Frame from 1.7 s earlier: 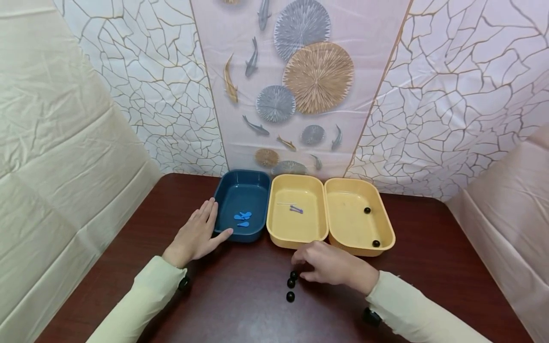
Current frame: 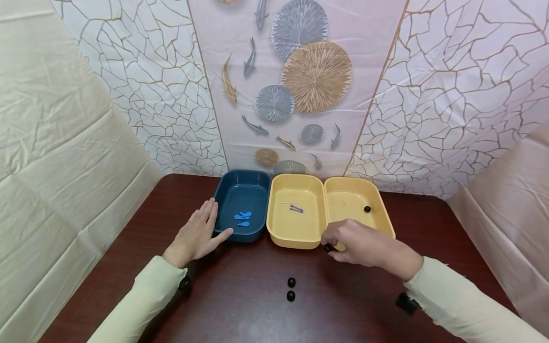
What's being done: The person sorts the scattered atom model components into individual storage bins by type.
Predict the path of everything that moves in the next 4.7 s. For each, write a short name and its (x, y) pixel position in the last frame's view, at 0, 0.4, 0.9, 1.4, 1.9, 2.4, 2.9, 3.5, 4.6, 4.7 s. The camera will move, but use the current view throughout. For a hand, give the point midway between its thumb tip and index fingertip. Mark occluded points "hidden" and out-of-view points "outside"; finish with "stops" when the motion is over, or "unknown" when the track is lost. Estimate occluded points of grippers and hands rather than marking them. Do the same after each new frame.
small black atom ball: (329, 247) (341, 232) (352, 220) (358, 214) (353, 217) (352, 238) stops
right hand: (332, 249) (345, 234) (355, 221) (361, 216) (358, 218) (360, 209) (350, 231) (318, 259) (295, 282) (295, 281)

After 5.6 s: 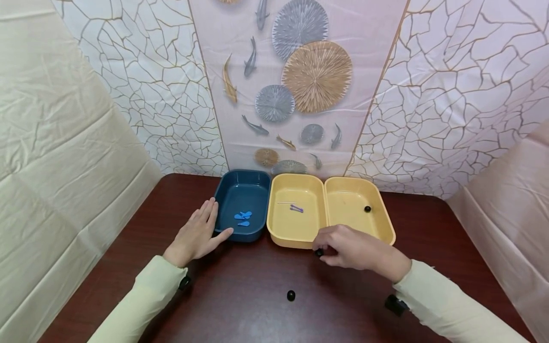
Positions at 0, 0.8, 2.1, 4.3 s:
small black atom ball: (319, 252) (349, 221) (352, 220) (334, 229)
right hand: (323, 253) (353, 223) (356, 219) (303, 290)

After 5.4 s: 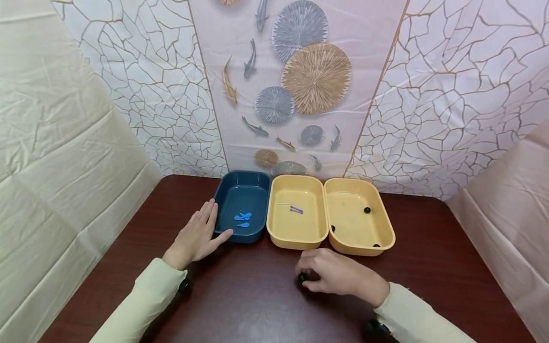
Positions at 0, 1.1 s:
small black atom ball: (303, 277) (357, 217)
right hand: (305, 277) (360, 219)

